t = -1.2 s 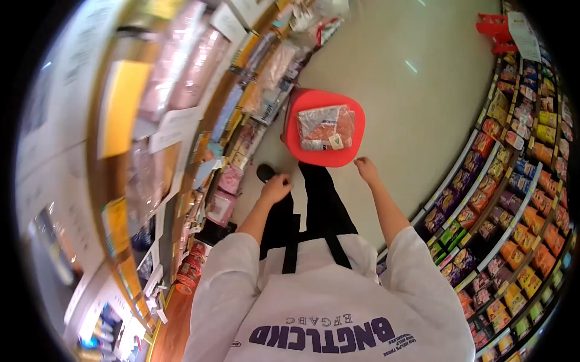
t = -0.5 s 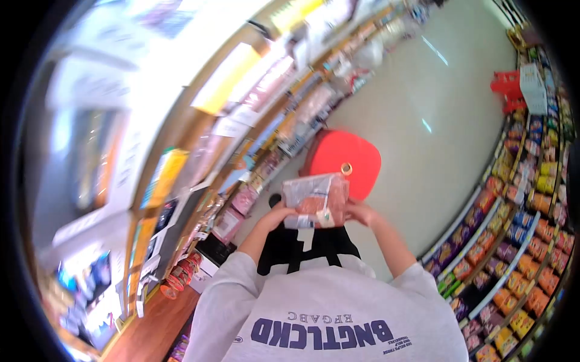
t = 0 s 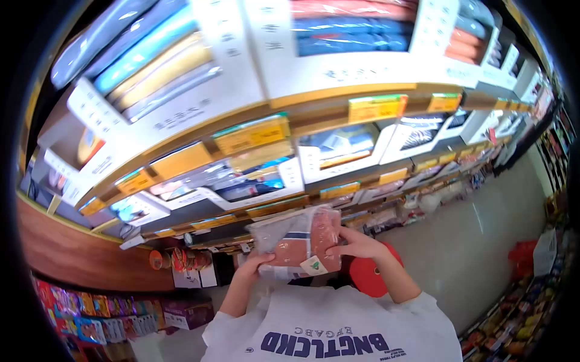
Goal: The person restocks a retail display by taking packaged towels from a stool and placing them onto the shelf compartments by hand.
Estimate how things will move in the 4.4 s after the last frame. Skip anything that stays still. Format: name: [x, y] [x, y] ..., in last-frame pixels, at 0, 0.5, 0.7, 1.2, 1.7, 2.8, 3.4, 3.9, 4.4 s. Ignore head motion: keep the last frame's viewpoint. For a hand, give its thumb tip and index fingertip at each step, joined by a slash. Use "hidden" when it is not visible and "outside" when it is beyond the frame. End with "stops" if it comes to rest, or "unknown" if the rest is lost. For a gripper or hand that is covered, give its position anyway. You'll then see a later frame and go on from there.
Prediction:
orange towels in clear plastic packaging: [297, 242] [179, 231] [167, 224] [156, 210] [156, 210] [161, 201] [169, 219] [199, 254] [200, 257]
yellow and gray packaged towel: [240, 165] [240, 165] [233, 166] [223, 171] [232, 167] [226, 168] [228, 168] [221, 170] [225, 165]
left hand: [272, 258]/[275, 245] [167, 262]/[173, 246] [156, 250]/[161, 233] [152, 223]/[156, 208] [149, 217]/[154, 200] [144, 200]/[151, 185] [158, 246]/[164, 231] [181, 278]/[182, 256] [180, 280]/[183, 255]
right hand: [330, 253]/[324, 236] [247, 210]/[232, 189] [236, 202]/[216, 180] [249, 185]/[246, 165] [271, 144]/[276, 125] [254, 162]/[253, 145] [265, 165]/[281, 140] [228, 194]/[213, 170] [232, 181]/[218, 157]

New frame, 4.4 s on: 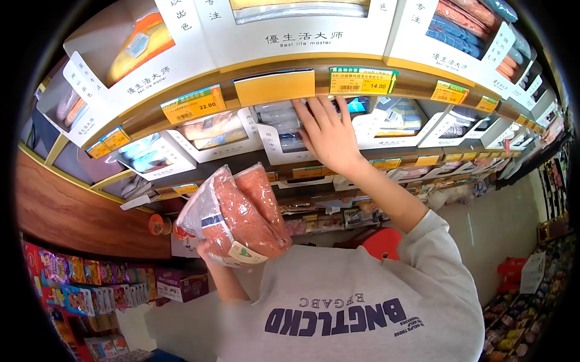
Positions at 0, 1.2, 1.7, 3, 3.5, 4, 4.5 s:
orange towels in clear plastic packaging: [236, 215] [321, 156] [313, 144] [326, 146] [321, 133] [323, 134] [328, 138]
left hand: [207, 242]/[211, 213] [287, 141]/[276, 110] [293, 125]/[267, 106] [303, 125]/[297, 95] [302, 140]/[312, 111] [308, 137]/[317, 105] [315, 116]/[320, 94]
right hand: [305, 130]/[301, 100] [326, 103]/[321, 91] [317, 121]/[309, 93] [356, 142]/[365, 131] [357, 120]/[362, 101] [346, 122]/[351, 104] [345, 107]/[355, 105]

